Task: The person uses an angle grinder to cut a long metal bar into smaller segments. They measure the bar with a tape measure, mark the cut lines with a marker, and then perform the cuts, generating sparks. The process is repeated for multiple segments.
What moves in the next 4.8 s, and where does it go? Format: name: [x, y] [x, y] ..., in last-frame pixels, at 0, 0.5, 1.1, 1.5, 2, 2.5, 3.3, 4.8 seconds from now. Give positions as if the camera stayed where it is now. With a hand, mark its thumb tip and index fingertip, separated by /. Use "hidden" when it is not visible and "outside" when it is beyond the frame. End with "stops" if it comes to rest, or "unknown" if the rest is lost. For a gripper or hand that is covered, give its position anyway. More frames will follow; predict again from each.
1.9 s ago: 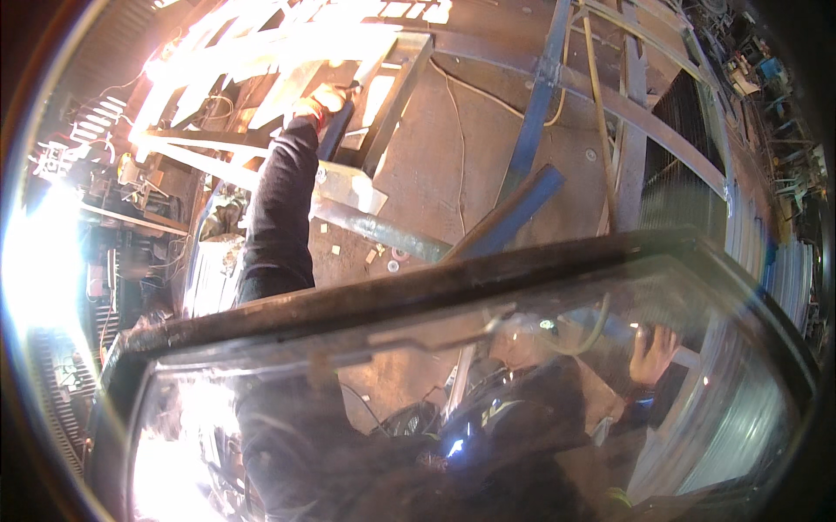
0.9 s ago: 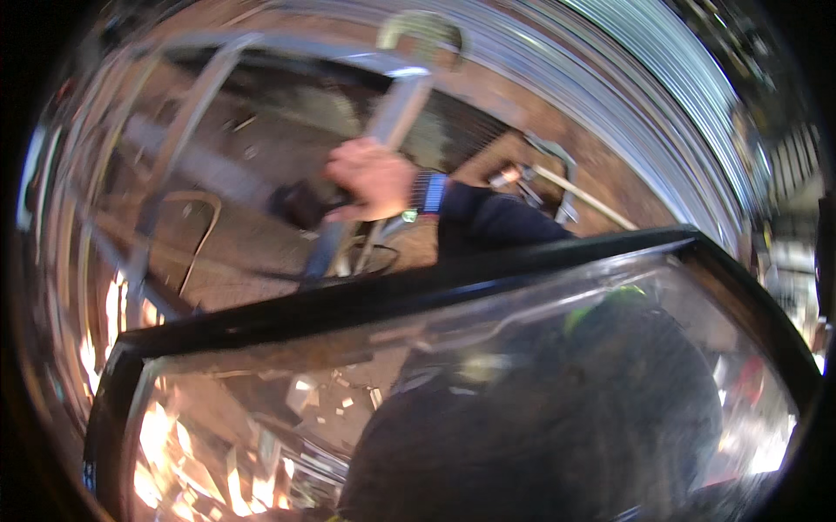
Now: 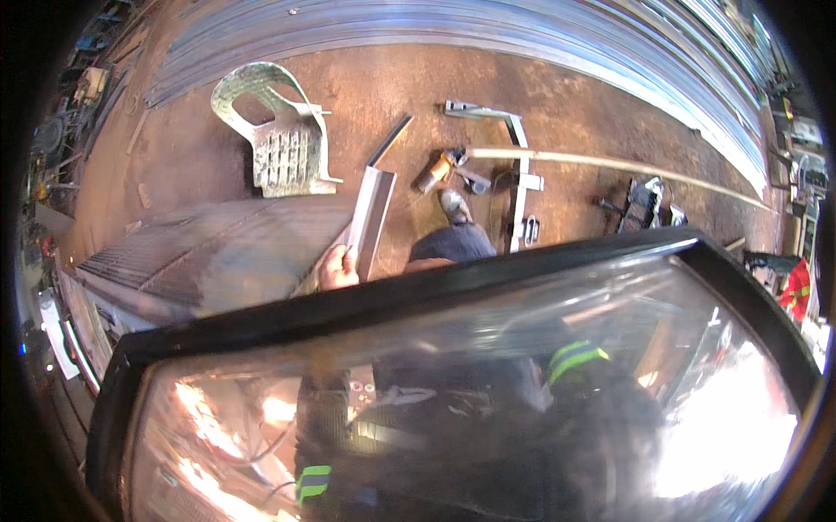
short angle iron piece: [370, 224] [385, 140] [393, 141] stops
long metal bar: [594, 161] [594, 161] [594, 161] [564, 163] [549, 147] [528, 143] [512, 139] [512, 139]
tape measure with green blade: [479, 187] [479, 187] [479, 187] [479, 187] [479, 187] [484, 187] [456, 180] [450, 178]
left hand: [351, 255]/[350, 250] [373, 152]/[374, 151] [451, 174]/[450, 169] [514, 154]/[512, 149] [457, 142]/[469, 128] [416, 145]/[419, 126] [460, 187]/[462, 181] [447, 184]/[446, 181]
right hand: [426, 271]/[424, 271] [491, 205]/[495, 205] [486, 198]/[493, 198] [477, 206]/[480, 205] [473, 209]/[475, 207] [475, 195]/[491, 192] [469, 194]/[465, 189] [451, 191]/[443, 169]

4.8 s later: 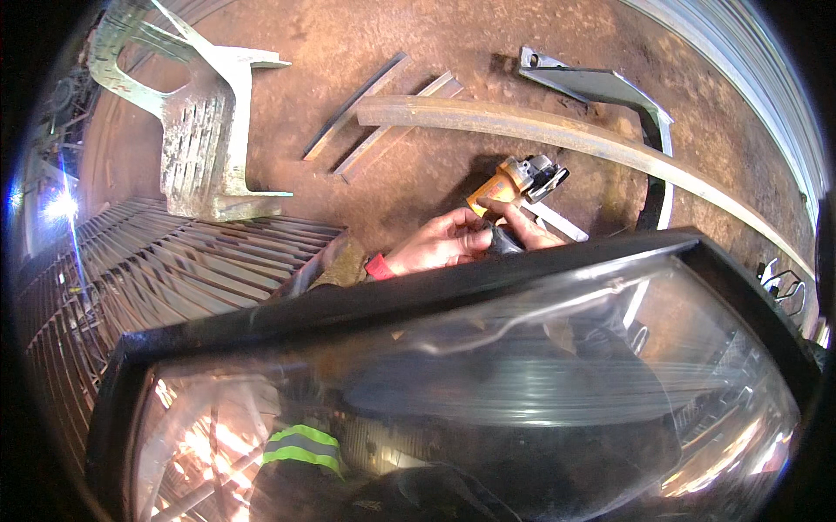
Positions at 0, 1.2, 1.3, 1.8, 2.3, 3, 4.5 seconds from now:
long metal bar: [640, 157] [645, 163] [677, 175] stops
tape measure with green blade: [502, 240] [621, 166] [621, 169] [620, 166] [620, 167] [624, 175] [633, 182]
left hand: [487, 241]/[486, 231] [350, 107]/[346, 108] [331, 99]/[330, 91] [241, 380]/[279, 355] [349, 109]/[347, 108] [584, 213]/[593, 176] [620, 187]/[629, 146]
right hand: [496, 267]/[485, 203] [601, 146]/[609, 148] [601, 147]/[609, 149] [602, 145]/[608, 147] [594, 147]/[600, 143] [616, 147]/[638, 150] [529, 244]/[530, 234]

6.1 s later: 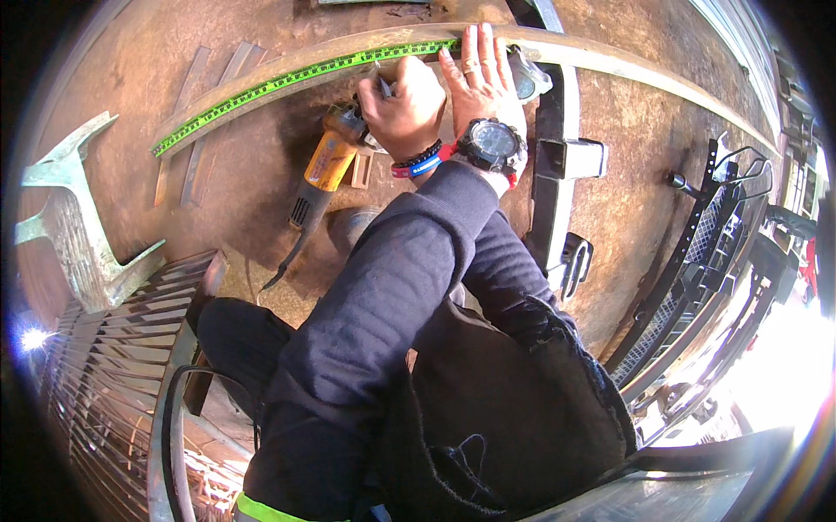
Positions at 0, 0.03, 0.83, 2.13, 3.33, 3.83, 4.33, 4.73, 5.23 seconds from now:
tape measure with green blade: hidden hidden [456, 111] [457, 81] stops
white chalk marker: [381, 78] [383, 78] hidden hidden hidden hidden hidden [434, 127] [430, 112]
metal try square: [363, 167] [363, 167] [363, 167] [402, 156] [359, 109] [370, 70] [371, 74] stops
orange angle grinder: [330, 159] [330, 159] [330, 159] [341, 146] [235, 204] stops
right hand: [365, 76]/[386, 78] [366, 76]/[386, 78] [422, 180]/[432, 163] [433, 176]/[444, 154] [391, 148]/[403, 155] [381, 110]/[388, 119] [392, 116]/[390, 108] [425, 126]/[418, 110] [421, 116]/[415, 105]

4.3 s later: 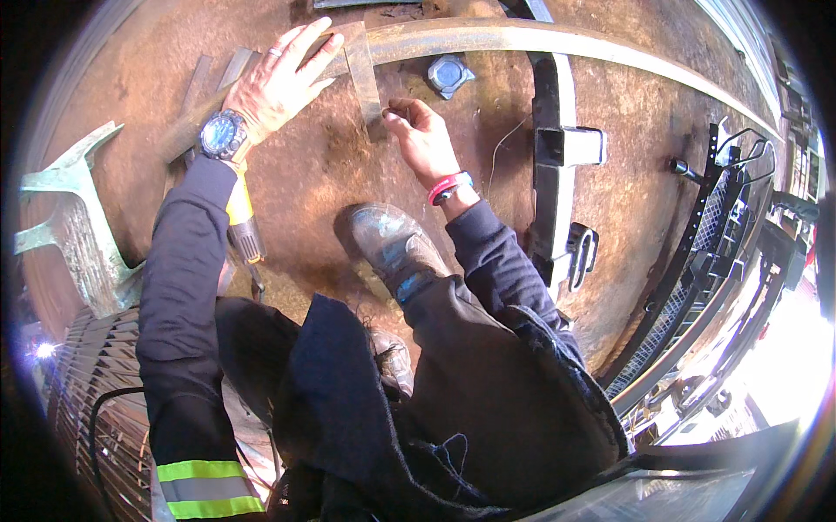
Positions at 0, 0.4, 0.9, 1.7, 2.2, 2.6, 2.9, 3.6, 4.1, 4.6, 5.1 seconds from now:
white chalk marker: hidden [429, 120] [424, 105] [414, 92] [394, 59] [373, 55] [405, 133] [420, 127] [461, 14] [388, 14] [361, 28]
left hand: [318, 79]/[338, 36] [315, 80]/[331, 38] [315, 80]/[323, 43] [315, 80]/[325, 43] [314, 81]/[328, 44] [314, 80]/[328, 45] [324, 68]/[327, 42] [318, 61]/[326, 47] [316, 74]/[332, 42] stops
right hand: [389, 114]/[386, 107] [421, 122]/[414, 107] [416, 112]/[410, 102] [407, 106]/[404, 100] [390, 83]/[402, 77] [371, 82]/[383, 84] [403, 145]/[413, 145] [428, 141]/[432, 128] [474, 19]/[466, 13] [397, 4]/[409, 18] [371, 10]/[379, 25]

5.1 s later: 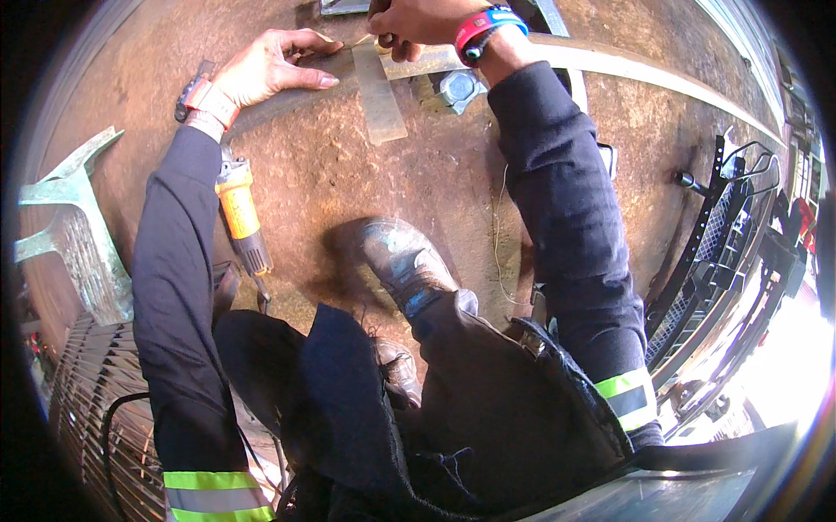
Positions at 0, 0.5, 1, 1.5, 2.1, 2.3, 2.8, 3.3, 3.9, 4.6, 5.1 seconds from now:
long metal bar: [568, 54] [568, 54] [568, 54] [568, 54] [568, 54] [568, 54] [582, 103] [539, 130] [517, 136] [510, 134] [517, 135]
white chalk marker: [364, 38] [443, 150] [449, 141] [449, 141] [449, 141] [449, 141] [449, 141] hidden hidden hidden hidden
metal try square: [375, 89] [320, 91] [393, 188] stops
orange angle grinder: [239, 210] [239, 210] [243, 203] [305, 226] [532, 162] [594, 174] [557, 241] [490, 253] [479, 250] stops
left hand: [322, 85]/[333, 55] [278, 76]/[263, 65] [271, 223]/[234, 225] [321, 260]/[288, 247] [454, 265]/[438, 204] [471, 259]/[471, 189] [269, 179]/[263, 137] [277, 187]/[273, 146] [273, 182]/[275, 141] stops
right hand: [377, 21]/[386, 36] [447, 165]/[458, 137] [440, 220]/[438, 210] [374, 259]/[374, 243] [500, 184]/[498, 151] [553, 187]/[566, 151] [531, 256]/[572, 202] [474, 274]/[519, 220] [465, 273]/[511, 218] stops

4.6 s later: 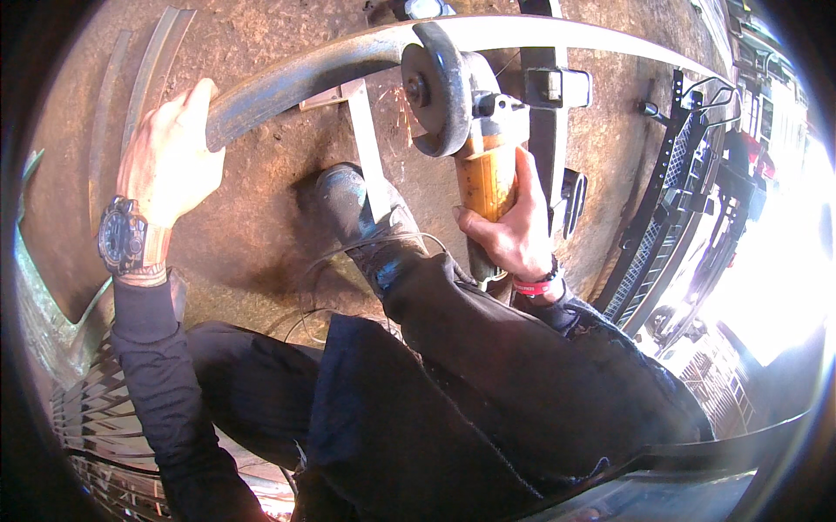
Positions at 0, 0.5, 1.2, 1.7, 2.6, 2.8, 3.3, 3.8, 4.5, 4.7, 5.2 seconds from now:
orange angle grinder: [486, 176] [485, 175] [488, 174] [492, 167] [491, 160] [491, 158] [491, 144] [489, 169] [492, 151] [487, 162] [490, 148]
right hand: [458, 212]/[498, 145] [457, 212]/[502, 144] [465, 211]/[510, 140] [470, 204]/[509, 133] [468, 193]/[507, 123] [468, 190]/[506, 118] [468, 179]/[507, 110] [470, 198]/[505, 130] [470, 181]/[505, 118] [465, 201]/[499, 129] [465, 183]/[503, 114]

